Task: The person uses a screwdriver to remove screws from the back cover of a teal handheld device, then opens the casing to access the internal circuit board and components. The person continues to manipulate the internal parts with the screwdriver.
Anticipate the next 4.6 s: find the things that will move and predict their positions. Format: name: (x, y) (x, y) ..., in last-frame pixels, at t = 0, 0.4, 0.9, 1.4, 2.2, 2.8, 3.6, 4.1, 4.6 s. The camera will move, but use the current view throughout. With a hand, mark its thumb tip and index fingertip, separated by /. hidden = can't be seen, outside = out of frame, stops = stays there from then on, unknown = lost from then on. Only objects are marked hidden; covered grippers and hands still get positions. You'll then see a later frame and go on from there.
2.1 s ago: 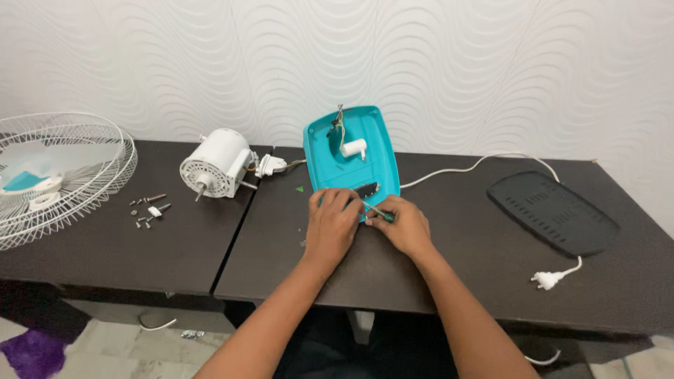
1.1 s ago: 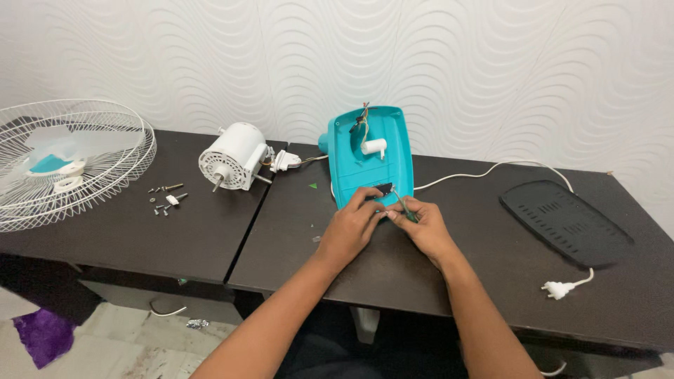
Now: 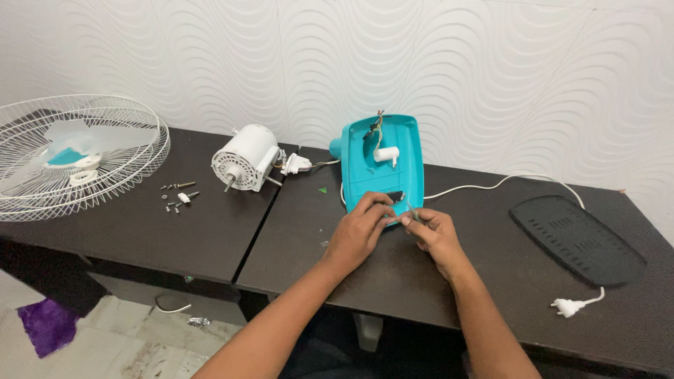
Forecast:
green-handled screwdriver: (412, 212) (347, 249) (339, 239) (337, 238) (431, 220) (433, 223) (431, 216) stops
small silver screw: (397, 219) hidden hidden hidden (223, 207) stops
left hand: (391, 222)/(390, 215) (255, 208)/(253, 203) (219, 211)/(214, 208) (216, 213)/(209, 200) (384, 197)/(345, 162) (379, 206)/(360, 184) (382, 211)/(362, 180) (380, 209)/(364, 178) (379, 208)/(367, 186)
right hand: (405, 219)/(399, 222) (334, 255)/(338, 259) (325, 243)/(326, 251) (322, 242)/(323, 249) (433, 225)/(431, 212) (427, 224)/(427, 214) (429, 222)/(428, 211) stops

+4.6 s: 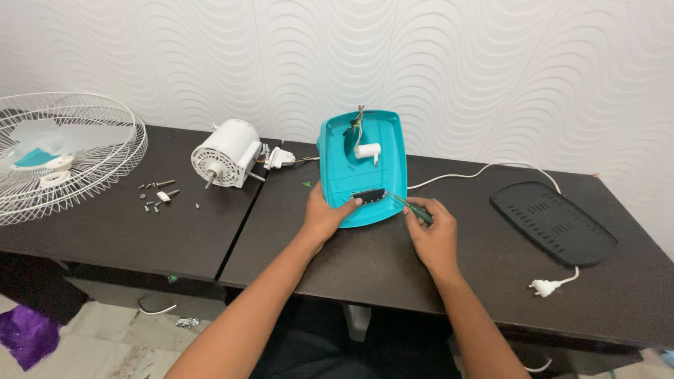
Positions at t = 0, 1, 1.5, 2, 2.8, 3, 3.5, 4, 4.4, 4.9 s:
green-handled screwdriver: (412, 207) (405, 204) (405, 199) (401, 196) (400, 194) (397, 198) stops
right hand: (406, 209)/(407, 200) (408, 211)/(405, 200) (408, 207)/(411, 196) (403, 203)/(403, 199) (416, 205)/(399, 190) (399, 208)/(403, 198) (412, 204)/(395, 193) (414, 208)/(405, 200) (400, 204)/(409, 202) (410, 209)/(394, 199)

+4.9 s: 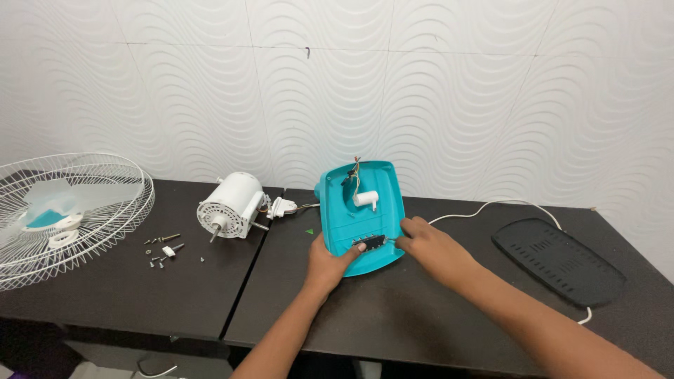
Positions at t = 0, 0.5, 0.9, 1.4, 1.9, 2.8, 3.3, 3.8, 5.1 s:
right hand: (413, 252)/(397, 243) (415, 250)/(406, 240) (404, 249)/(414, 248) (400, 247)/(413, 251) (401, 253)/(412, 251) (406, 251)/(411, 249) (401, 249)/(411, 248) (397, 251)/(411, 251) (407, 250)/(412, 248)

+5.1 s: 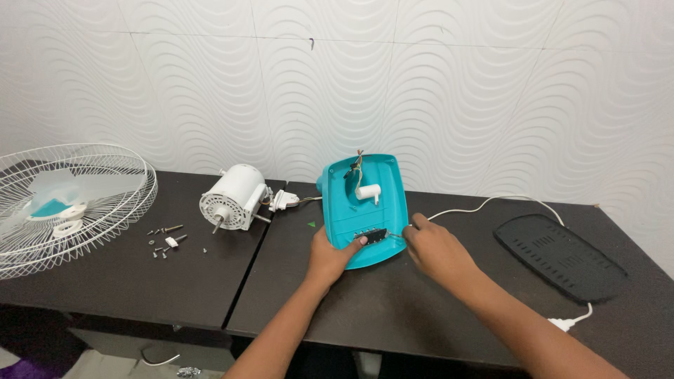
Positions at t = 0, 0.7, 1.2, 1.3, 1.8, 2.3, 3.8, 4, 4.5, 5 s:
left hand: (365, 240)/(352, 226) (364, 239)/(351, 224) (365, 239)/(350, 226) (365, 239)/(351, 225) (366, 239)/(349, 221) (363, 238)/(320, 198) (253, 237)/(248, 230) (195, 255)/(191, 249) (192, 253)/(191, 247) (205, 234)/(201, 223)
right hand: (408, 242)/(414, 240) (404, 244)/(407, 239) (409, 242)/(412, 239) (415, 245)/(417, 240) (388, 241)/(400, 232) (391, 235)/(395, 235) (379, 246)/(377, 247) (379, 245)/(376, 251) (381, 243)/(378, 251) (383, 244)/(383, 254)

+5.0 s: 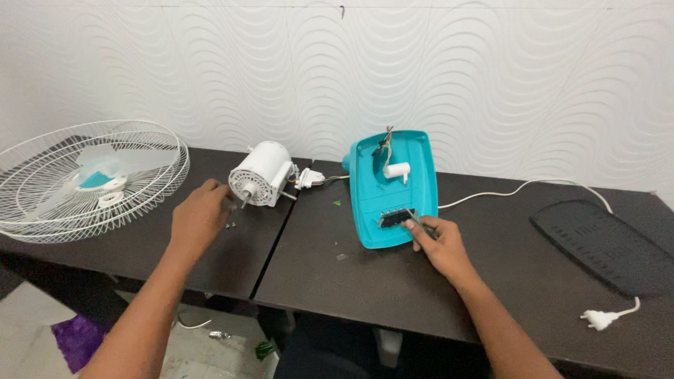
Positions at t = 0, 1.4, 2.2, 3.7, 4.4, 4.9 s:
green-handled screwdriver: (424, 225) (431, 208) (429, 208) (423, 188) (416, 187) (414, 187)
left hand: (233, 209)/(230, 199) (400, 230)/(378, 196) (390, 229)/(372, 198) stops
right hand: (408, 225)/(408, 236) (431, 215)/(429, 200) (426, 212)/(427, 200) (419, 190)/(427, 194) (424, 191)/(432, 189) (429, 200)/(413, 187)

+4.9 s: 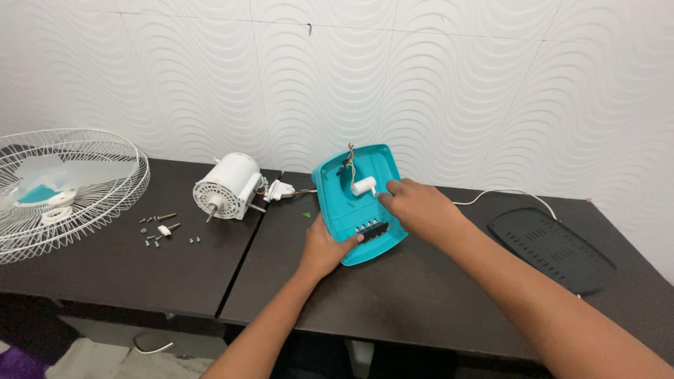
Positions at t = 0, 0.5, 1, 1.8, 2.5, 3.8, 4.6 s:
green-handled screwdriver: (383, 196) (384, 195) (382, 194) (382, 195) (385, 195) (395, 198) (399, 198)
right hand: (398, 209)/(383, 197) (404, 202)/(385, 194) (397, 200)/(392, 199) (399, 201)/(392, 198) (401, 202)/(388, 195) (396, 203)/(400, 200) (399, 202)/(398, 197)

